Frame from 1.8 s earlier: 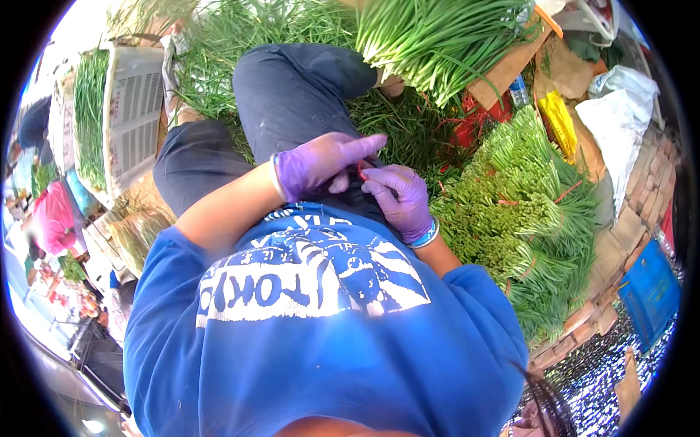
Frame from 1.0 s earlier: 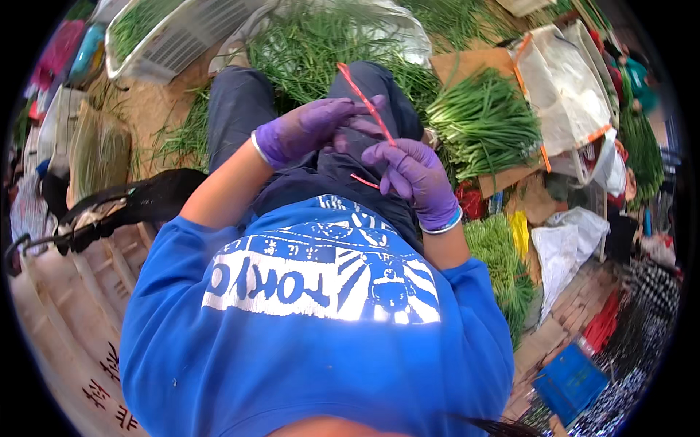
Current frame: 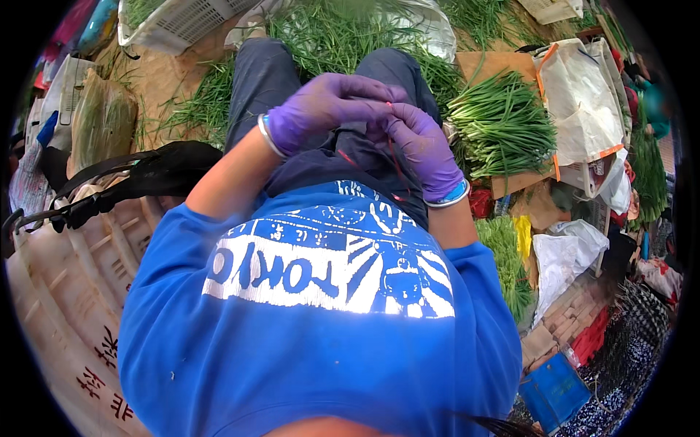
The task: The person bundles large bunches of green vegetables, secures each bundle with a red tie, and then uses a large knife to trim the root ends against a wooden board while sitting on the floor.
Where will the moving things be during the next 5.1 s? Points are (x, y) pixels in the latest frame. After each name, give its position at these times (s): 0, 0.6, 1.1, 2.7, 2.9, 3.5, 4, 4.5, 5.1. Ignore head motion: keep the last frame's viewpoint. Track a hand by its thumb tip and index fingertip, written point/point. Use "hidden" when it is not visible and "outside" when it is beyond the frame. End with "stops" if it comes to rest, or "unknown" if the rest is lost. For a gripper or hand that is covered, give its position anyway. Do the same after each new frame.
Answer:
bunch of green chives: (501, 126) (501, 126) (501, 126) (517, 129) (518, 128) (536, 120) (530, 119) (525, 117) (524, 116)
red tie: (390, 137) (427, 101) hidden hidden hidden hidden hidden (485, 113) (487, 114)
left hand: (380, 107)/(391, 95) (403, 38)/(402, 43) (431, 75)/(425, 76) (480, 93)/(470, 93) (472, 93)/(467, 93) (491, 118)/(491, 114) (491, 108)/(484, 109) (477, 113)/(483, 114) (490, 117)/(482, 114)
right hand: (387, 118)/(374, 115) (450, 164)/(433, 166) (435, 159)/(431, 152) (509, 174)/(506, 175) (514, 170)/(510, 167) (499, 115)/(497, 119) (489, 113)/(489, 119) (490, 119)/(488, 124) (491, 119)/(490, 124)

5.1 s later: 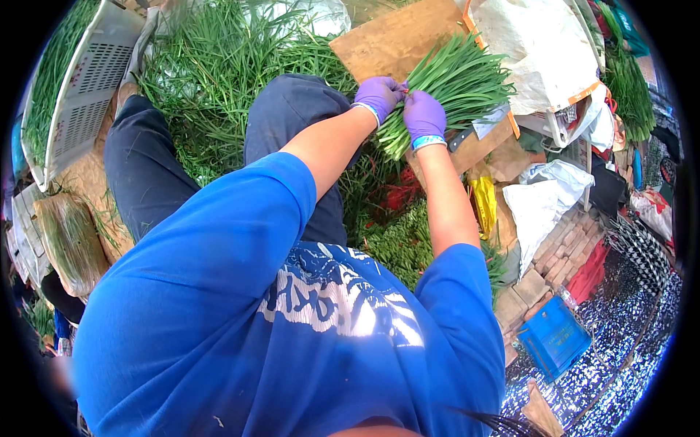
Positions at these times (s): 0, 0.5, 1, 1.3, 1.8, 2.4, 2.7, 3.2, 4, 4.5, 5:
bunch of green chives: (448, 93) (450, 91) (452, 88) (453, 88) (455, 87) (454, 91) (442, 83) (436, 85) (470, 40) (438, 50) (438, 61)
red tie: (405, 92) (408, 93) (411, 94) (413, 95) (415, 95) (422, 108) (410, 107) (411, 101) hidden hidden (401, 65)
left hand: (408, 96)/(399, 93) (409, 98)/(403, 94) (410, 100)/(405, 96) (413, 100)/(409, 97) (417, 93)/(414, 90) (418, 96)/(413, 97) (414, 86)/(414, 82) (400, 97)/(377, 66) (401, 92)/(430, 65) (398, 102)/(418, 67) (407, 49)/(391, 34)
right hand: (410, 98)/(412, 102) (412, 97)/(415, 101) (414, 98)/(419, 102) (417, 98)/(420, 103) (417, 97)/(421, 102) (429, 107)/(449, 110) (401, 100)/(413, 106) (401, 105)/(410, 97) (429, 97)/(448, 77) (409, 106)/(429, 93) (414, 82)/(403, 89)

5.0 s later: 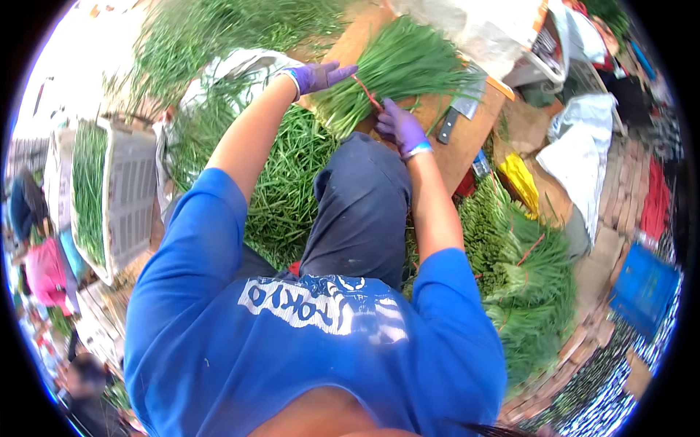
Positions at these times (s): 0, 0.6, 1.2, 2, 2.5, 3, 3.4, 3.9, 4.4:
bunch of green chives: (396, 72) (389, 62) (389, 68) (305, 85) (302, 63) (308, 65) (328, 85) stops
red tie: (367, 93) (369, 105) (370, 116) hidden hidden hidden hidden (358, 57) (358, 57)
cleaver with black handle: (464, 101) (464, 101) (464, 101) (475, 97) (481, 115) (467, 127) stops
left hand: (358, 78)/(346, 71) (367, 110)/(335, 68) (360, 110)/(337, 80) (343, 74)/(361, 83) (363, 55)/(335, 15) (359, 91)/(378, 45) (377, 101)/(376, 55) (382, 102)/(381, 52) (381, 111)/(382, 54)
right hand: (388, 102)/(383, 113) (373, 89)/(363, 100) (375, 122)/(383, 135) (448, 119)/(454, 122) (466, 146)/(481, 140) (413, 105)/(421, 97) (380, 96)/(394, 84) (384, 91)/(395, 91) (432, 78)/(441, 83)

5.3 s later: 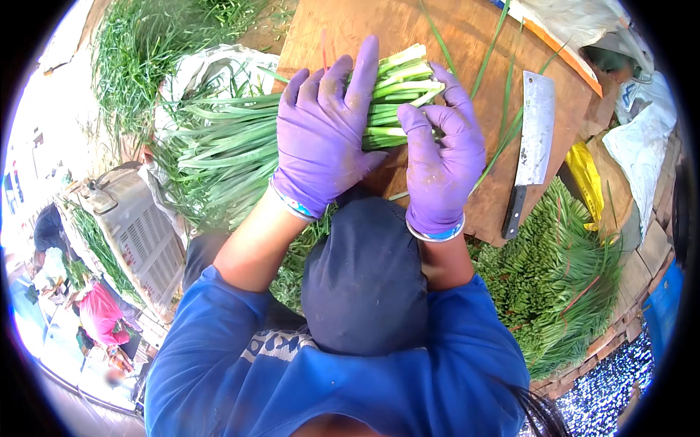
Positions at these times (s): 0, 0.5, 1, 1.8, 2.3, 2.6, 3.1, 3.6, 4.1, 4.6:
bunch of green chives: (290, 126) (294, 128) (293, 127) (288, 127) (306, 134) (301, 125) (258, 171) (251, 180) (304, 195) (303, 193)
red tie: (325, 55) (326, 55) (324, 57) (320, 55) (342, 111) hidden hidden hidden hidden hidden
cleaver with black handle: (534, 142) (534, 142) (534, 142) (534, 142) (534, 142) (534, 142) (525, 142) (433, 115) (358, 126) (367, 126)
left hand: (392, 137)/(372, 42) (395, 139)/(373, 40) (390, 126)/(373, 42) (388, 137)/(371, 41) (323, 48)/(324, 1) (406, 141)/(404, 28) (340, 174)/(317, 101) (357, 180)/(319, 96) (307, 171)/(304, 135) (314, 166)/(302, 179)
right hand: (414, 112)/(421, 111) (639, 318)/(644, 300) (378, 144)/(409, 115) (423, 109)/(435, 102) (399, 85)/(438, 50) (498, 114)/(510, 76) (499, 182)/(533, 167) (447, 169)/(453, 147) (389, 170)/(390, 157) (396, 170)/(395, 157)

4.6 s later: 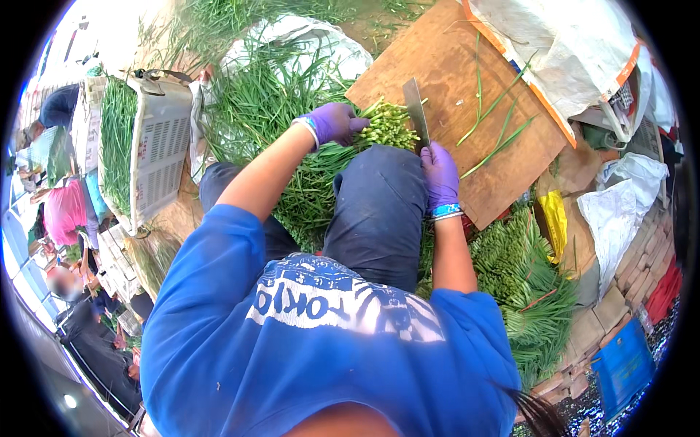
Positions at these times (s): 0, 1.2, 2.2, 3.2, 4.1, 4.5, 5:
bunch of green chives: (352, 142) (349, 133) (269, 198) (269, 112) (350, 94) stops
cleaver with black handle: (417, 115) (398, 114) (403, 101) (593, 143) (455, 114) (452, 109) (452, 100)
left hand: (370, 126)/(353, 135) (334, 126)/(317, 84) (294, 222)/(264, 127) (379, 125)/(403, 65) (425, 117)/(432, 94) (429, 112)/(431, 94) (431, 102)/(429, 93)
right hand: (425, 150)/(425, 144) (416, 145)/(416, 141) (401, 119)/(358, 105) (580, 157)/(575, 142) (450, 155)/(455, 153) (443, 151)/(449, 148) (441, 137)/(442, 138)

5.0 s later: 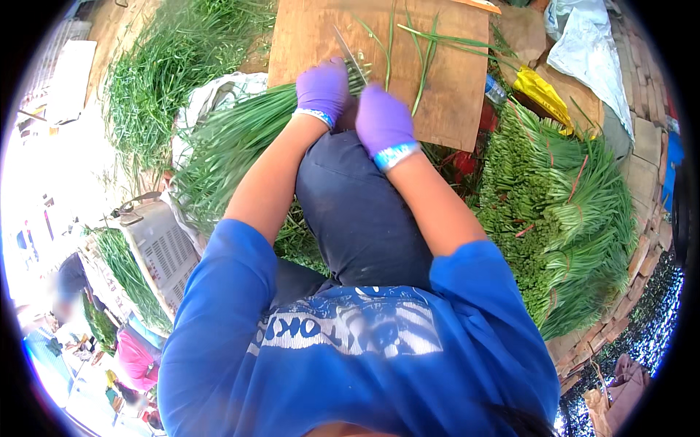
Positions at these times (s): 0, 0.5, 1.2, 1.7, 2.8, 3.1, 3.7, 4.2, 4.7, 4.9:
bunch of green chives: (262, 122) (260, 118) (271, 109) (278, 124) (263, 120) (265, 121) (265, 121) (258, 121) (272, 124) (274, 125)
left hand: (342, 75)/(335, 69) (348, 84)/(331, 67) (354, 95)/(332, 60) (336, 87)/(335, 67) (335, 85)/(325, 86) (354, 66)/(346, 63) (337, 112)/(326, 43) (339, 89)/(343, 83) unknown
right hand: (367, 97)/(371, 98) (359, 89)/(364, 90) (367, 79)/(376, 74) (364, 78)/(372, 78) (363, 81)/(373, 78) (362, 80)/(371, 78) (360, 81)/(370, 78) (365, 80)/(375, 76) (369, 79)/(380, 79) (373, 73)/(384, 64)

